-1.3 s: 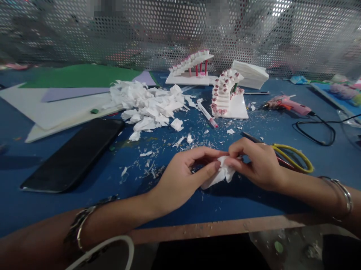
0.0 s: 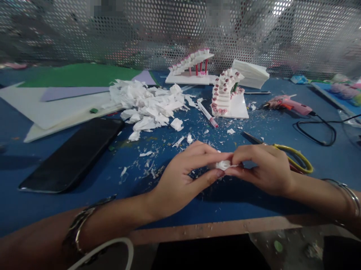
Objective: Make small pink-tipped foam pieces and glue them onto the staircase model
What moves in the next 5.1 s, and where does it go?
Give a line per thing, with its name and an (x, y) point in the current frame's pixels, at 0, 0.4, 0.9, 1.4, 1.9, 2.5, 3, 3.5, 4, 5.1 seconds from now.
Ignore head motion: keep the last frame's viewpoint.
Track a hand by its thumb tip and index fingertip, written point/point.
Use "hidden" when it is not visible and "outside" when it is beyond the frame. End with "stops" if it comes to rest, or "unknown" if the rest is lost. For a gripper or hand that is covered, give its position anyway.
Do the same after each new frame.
white tissue paper strip: (223, 165) (222, 165) (222, 170) (217, 161) (221, 165) (216, 158) (216, 157) (219, 157) stops
left hand: (221, 172)/(236, 158) (220, 168)/(231, 157) (220, 171)/(229, 161) (218, 158)/(218, 154) (222, 162)/(226, 154) (219, 155)/(218, 153) (220, 154)/(221, 152) (218, 159)/(228, 151) (219, 165)/(224, 142) (214, 157)/(227, 156)
right hand: (226, 171)/(235, 170) (229, 169)/(234, 170) (229, 176)/(232, 176) (224, 170)/(219, 166) (233, 162)/(229, 168) (225, 165)/(218, 159) (229, 160)/(223, 158) (226, 161)/(229, 161) (226, 169)/(227, 168) (227, 163)/(228, 165)

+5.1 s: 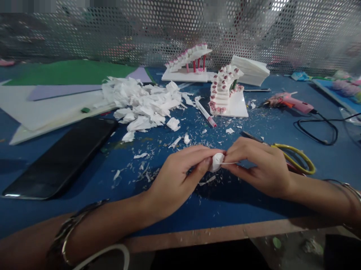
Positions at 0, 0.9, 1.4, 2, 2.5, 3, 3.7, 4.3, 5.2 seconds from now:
white tissue paper strip: (217, 161) (215, 160) (215, 158) (212, 161) (214, 163) (217, 167) (217, 174) (221, 170) (217, 170)
left hand: (212, 160)/(225, 158) (215, 162)/(222, 151) (214, 158)/(215, 149) (214, 156)/(215, 151) (215, 157)/(219, 151) (217, 160)/(225, 159) (217, 165)/(221, 169) (216, 176)/(231, 163) (215, 171)/(224, 162)
right hand: (225, 166)/(226, 168) (227, 162)/(230, 164) (226, 160)/(224, 153) (224, 162)/(217, 156) (227, 160)/(224, 159) (225, 168)/(228, 167) (225, 183)/(230, 180) (225, 177)/(227, 177) (228, 168)/(227, 170)

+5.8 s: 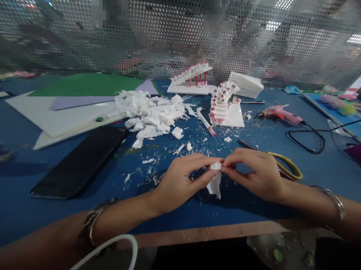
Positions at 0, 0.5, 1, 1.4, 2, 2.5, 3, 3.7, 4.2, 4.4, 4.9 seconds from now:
white tissue paper strip: (215, 175) (212, 174) (213, 166) (213, 162) (213, 160) (213, 161) (212, 160) (209, 160) (216, 170) (219, 173) (221, 177)
pink hot glue gun: (280, 115) (280, 115) (280, 115) (279, 109) (263, 110) (258, 118) (255, 120) (276, 109) (270, 117) stops
left hand: (214, 171)/(223, 165) (210, 166)/(218, 161) (210, 163)/(219, 155) (209, 159)/(215, 151) (208, 158)/(211, 153) (209, 158)/(211, 154) (208, 157)/(209, 153) (207, 155)/(206, 153) (212, 167)/(213, 160) (213, 173)/(215, 164) (215, 178)/(218, 169)
right hand: (223, 170)/(224, 170) (256, 139)/(257, 141) unknown

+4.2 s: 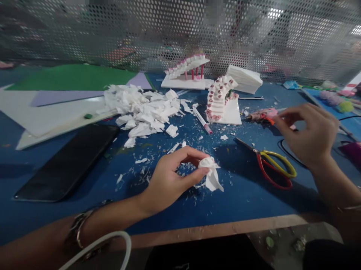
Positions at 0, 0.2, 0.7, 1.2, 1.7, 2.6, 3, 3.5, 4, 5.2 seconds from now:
white tissue paper strip: (210, 171) (213, 174) (215, 178) (216, 179) (216, 180) (216, 181) (217, 183) (217, 182) (219, 182) (216, 176)
left hand: (206, 168)/(207, 161) (207, 174)/(209, 165) (210, 179)/(213, 170) (212, 178)/(214, 172) (212, 180)/(214, 175) (214, 181)/(216, 175) (213, 184)/(217, 180) (213, 180)/(220, 177) (211, 184)/(220, 179) (214, 179)/(210, 174)
right hand: (274, 120)/(281, 120) (249, 164)/(255, 164) (229, 185)/(229, 181) (230, 185)/(229, 182) (232, 183)/(230, 182) (231, 185)/(229, 182) (229, 184)/(229, 182) (229, 181)/(227, 181) (233, 173)/(236, 176) (226, 181)/(222, 178)

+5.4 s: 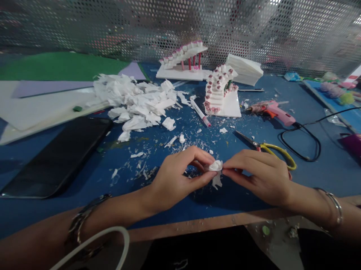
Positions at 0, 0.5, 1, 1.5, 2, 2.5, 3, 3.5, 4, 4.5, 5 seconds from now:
white tissue paper strip: (216, 169) (217, 170) (217, 168) (216, 174) (209, 171) (208, 164) (204, 156) (207, 153) (218, 169) (217, 167) (215, 172)
left hand: (214, 171)/(210, 168) (215, 173)/(211, 170) (211, 172)/(214, 168) (211, 173)/(220, 170) (208, 166)/(215, 163) (208, 155)/(211, 155) (203, 147)/(206, 147) (210, 156)/(206, 144) (219, 171)/(212, 163) (217, 164)/(211, 162) (217, 167)/(214, 164)
right hand: (226, 173)/(222, 170) (226, 173)/(222, 168) (226, 172)/(221, 166) (227, 176)/(223, 170) (230, 172)/(224, 162) (236, 154)/(238, 155) (235, 152)/(235, 155) (234, 155)/(239, 160) (213, 186)/(211, 163) (221, 179)/(208, 167) (223, 181)/(209, 170)

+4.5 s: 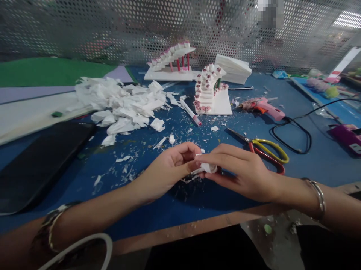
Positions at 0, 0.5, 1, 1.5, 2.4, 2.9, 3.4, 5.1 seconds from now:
white tissue paper strip: (206, 165) (205, 170) (201, 167) (200, 167) (204, 145) (196, 137) (208, 163) hidden
left hand: (206, 162)/(200, 160) (207, 165)/(204, 163) (209, 172)/(209, 163) (207, 169)/(208, 163) (186, 141)/(187, 149) (162, 121)/(169, 128) (176, 190)/(172, 195) (119, 86)/(124, 83)
right hand: (211, 176)/(196, 165) (213, 178)/(197, 168) (211, 177)/(210, 168) (214, 176)/(207, 166) (224, 142)/(228, 137) (225, 148)/(217, 134) (242, 121)/(239, 124) (235, 67)/(236, 63)

